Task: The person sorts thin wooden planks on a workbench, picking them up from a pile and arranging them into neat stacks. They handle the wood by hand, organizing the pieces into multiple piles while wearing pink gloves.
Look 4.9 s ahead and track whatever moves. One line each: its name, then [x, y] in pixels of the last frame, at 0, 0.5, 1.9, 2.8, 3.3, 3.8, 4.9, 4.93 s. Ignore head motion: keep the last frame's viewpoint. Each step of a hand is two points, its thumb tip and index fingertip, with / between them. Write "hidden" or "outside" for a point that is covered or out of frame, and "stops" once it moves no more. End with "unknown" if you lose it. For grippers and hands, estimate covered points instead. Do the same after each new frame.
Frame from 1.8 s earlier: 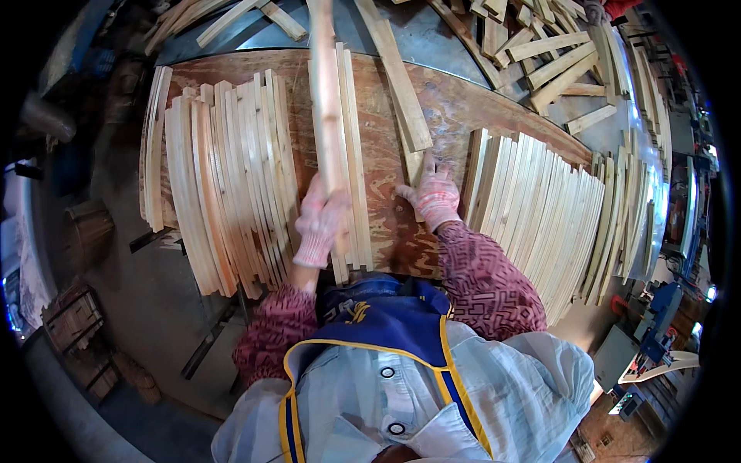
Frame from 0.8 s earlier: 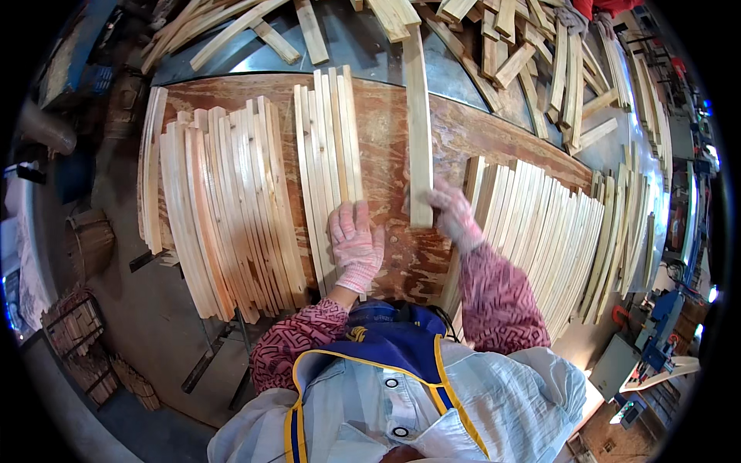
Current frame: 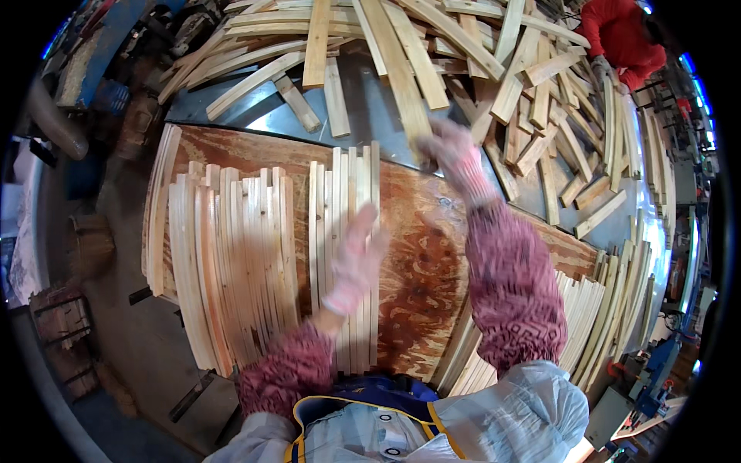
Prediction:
thin wooden plank: [397, 69] [415, 199] hidden hidden hidden hidden hidden hidden
thin wooden plank: [417, 52] [449, 64] [306, 271] hidden hidden hidden hidden hidden
thin wooden plank: [317, 41] [317, 41] hidden [301, 76] [379, 176] [384, 247] hidden hidden
thin wooden plank: hidden hidden hidden [434, 62] [459, 72] [441, 258] [447, 156] [441, 156]
thin wooden plank: hidden hidden hidden hidden hidden [518, 120] [461, 80] [453, 81]
left hand: [378, 258]/[373, 206] [409, 251]/[411, 239] [340, 281]/[322, 237] [252, 249]/[236, 225] [394, 205]/[386, 184] [397, 299]/[389, 271] [449, 194]/[449, 178] [441, 198]/[441, 181]
right hand: [419, 137]/[415, 130] [451, 102]/[467, 80] [348, 356]/[347, 326] [311, 151]/[307, 144] [507, 162]/[528, 136] [425, 323]/[432, 308] [494, 75]/[483, 49] [480, 78]/[473, 55]

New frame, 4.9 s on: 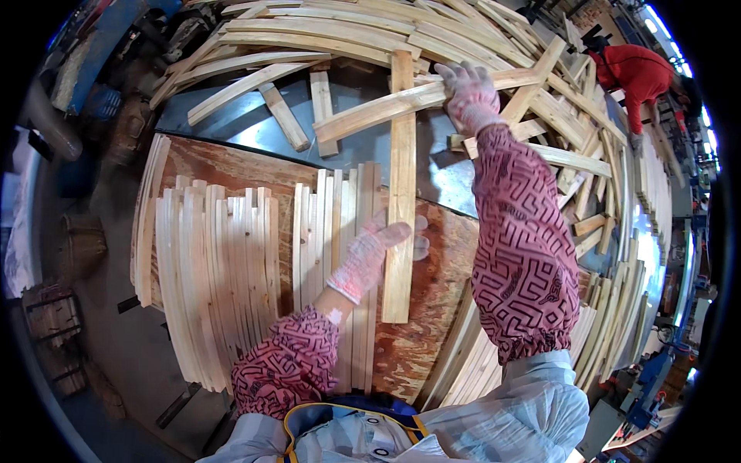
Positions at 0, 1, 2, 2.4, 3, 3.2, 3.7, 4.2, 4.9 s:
thin wooden plank: [419, 97] [374, 257] hidden hidden hidden hidden hidden hidden hidden
bundle of wooden planks: [335, 266] [335, 266] [343, 318] [371, 360] [396, 360] [377, 353] [377, 398] [377, 398] [372, 381]
few thin wooden planks: hidden hidden hidden hidden hidden hidden [427, 359] [349, 335] [360, 357]
left hand: [406, 225]/[407, 205] [384, 341]/[388, 316] [293, 270]/[296, 242] [265, 242]/[287, 206] [332, 347]/[336, 329] [322, 355]/[327, 335] [367, 378]/[369, 356] [352, 370]/[339, 352] [356, 378]/[343, 352]
right hand: [448, 92]/[440, 68] [478, 113]/[504, 113] [364, 255]/[400, 252] [553, 393]/[589, 316] [436, 376]/[454, 358] [418, 386]/[419, 367] [402, 413]/[407, 394] [389, 402]/[414, 384] [337, 436]/[352, 408]

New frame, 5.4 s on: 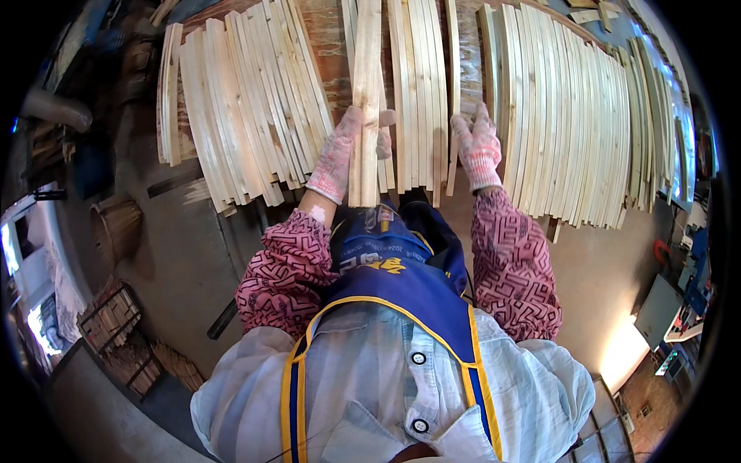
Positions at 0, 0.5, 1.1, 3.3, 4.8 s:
bundle of wooden planks: [417, 93] [417, 78] [408, 77] hidden [606, 179]
few thin wooden planks: [366, 98] [355, 91] [335, 87] hidden hidden
left hand: [351, 108]/[383, 115] [310, 111]/[369, 112] [324, 96]/[348, 96] [230, 227]/[224, 224] [531, 188]/[519, 115]
right hand: [455, 120]/[481, 107] [441, 106]/[460, 91] [415, 116]/[421, 101] [470, 134]/[478, 110] [583, 193]/[586, 168]

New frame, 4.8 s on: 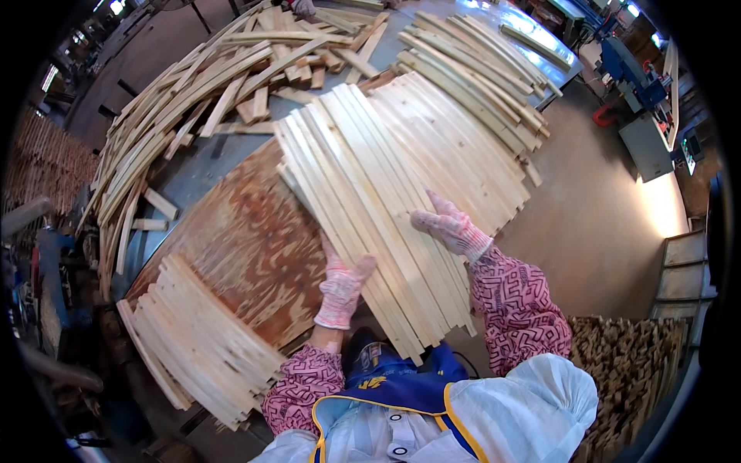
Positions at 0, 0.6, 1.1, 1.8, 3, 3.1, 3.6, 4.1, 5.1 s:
bundle of wooden planks: [370, 214] [449, 137] [445, 142] [352, 194] stops
bundle of wooden planks: [206, 341] [206, 341] [206, 341] [206, 344] [199, 360] [194, 348] [219, 337] [217, 343] [214, 345]
left hand: [374, 259]/[326, 224] [446, 180]/[400, 167] [455, 179]/[422, 166] [256, 390]/[240, 383] [202, 373]/[209, 384] [215, 366]/[212, 374] [234, 418]/[236, 425] [229, 410]/[234, 406] [297, 386]/[274, 382]
right hand: [417, 216]/[418, 190] [463, 139]/[465, 130] [483, 147]/[479, 133] [263, 322]/[263, 301] [207, 363]/[207, 330] [212, 355]/[208, 320] [235, 332]/[232, 301] [242, 345]/[247, 315] [243, 342]/[239, 315]

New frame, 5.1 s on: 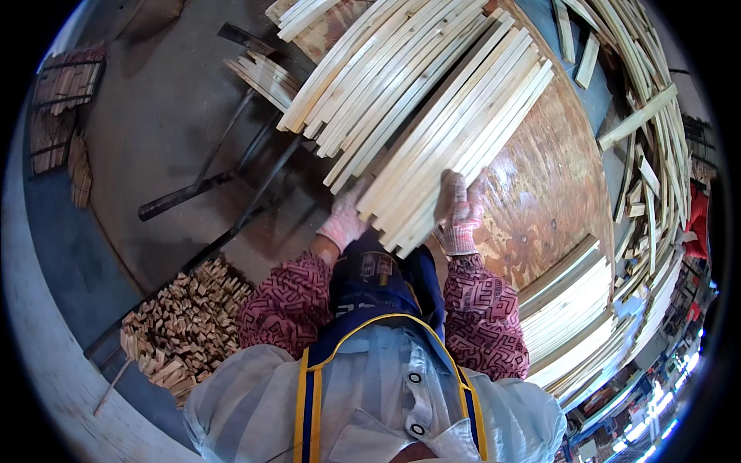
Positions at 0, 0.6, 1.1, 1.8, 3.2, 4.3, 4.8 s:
bundle of wooden planks: [452, 133] [468, 131] [462, 124] [381, 54] [424, 30] stops
thin wooden plank: [637, 116] [637, 116] [637, 116] [637, 116] [503, 65] [499, 89] [490, 91]
left hand: [372, 215]/[375, 186] [462, 130]/[425, 93] [446, 144]/[429, 84] [362, 51]/[353, 29] [528, 77]/[522, 74] [534, 81]/[535, 80] [527, 77]/[529, 88]
right hand: [457, 180]/[483, 168] [471, 157]/[503, 143] [457, 161]/[484, 147] [364, 83]/[421, 74] [627, 97]/[649, 90] [536, 141]/[523, 145] [505, 130]/[507, 138]

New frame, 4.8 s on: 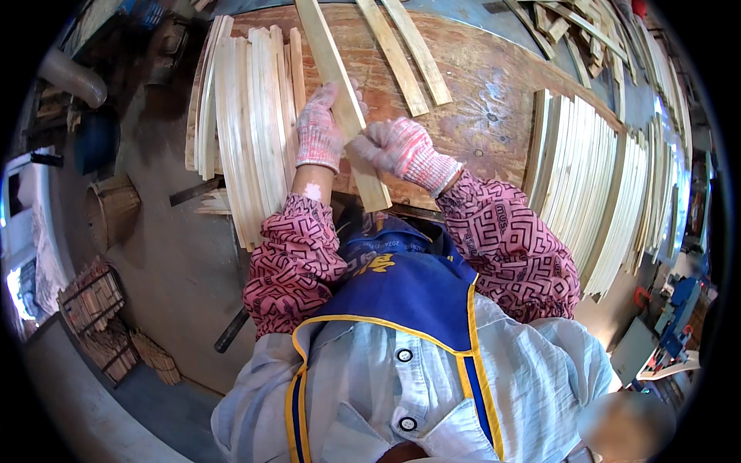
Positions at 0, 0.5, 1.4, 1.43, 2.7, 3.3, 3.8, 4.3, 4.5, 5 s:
thin wooden plank: [343, 104] [295, 110] hidden hidden hidden hidden hidden hidden hidden hidden
thin wooden plank: [391, 56] [391, 56] [308, 92] [307, 94] hidden hidden hidden hidden hidden hidden
thin wooden plank: [419, 49] [419, 49] [398, 8] [396, 10] [249, 60] [219, 81] [206, 96] [206, 96] [206, 96] hidden
thin wooden plank: hidden hidden outside outside outside [397, 88] [293, 3] [306, 52] [326, 60] [311, 106]
thin wooden plank: outside outside outside outside outside outside outside outside outside [461, 69]
left hand: [331, 82]/[348, 82] [315, 166]/[298, 142] [319, 167]/[304, 144] [318, 169]/[302, 147] [256, 115]/[254, 114] [203, 110]/[204, 112] [287, 79]/[284, 64] [330, 132]/[321, 119] [336, 150]/[320, 133] [330, 182]/[313, 156]
right hand: [351, 150]/[370, 144] [430, 165]/[436, 148] [416, 85]/[434, 67] [414, 88]/[432, 72] [456, 33]/[455, 33] [434, 146]/[437, 140] outside outside outside [473, 84]/[492, 68]

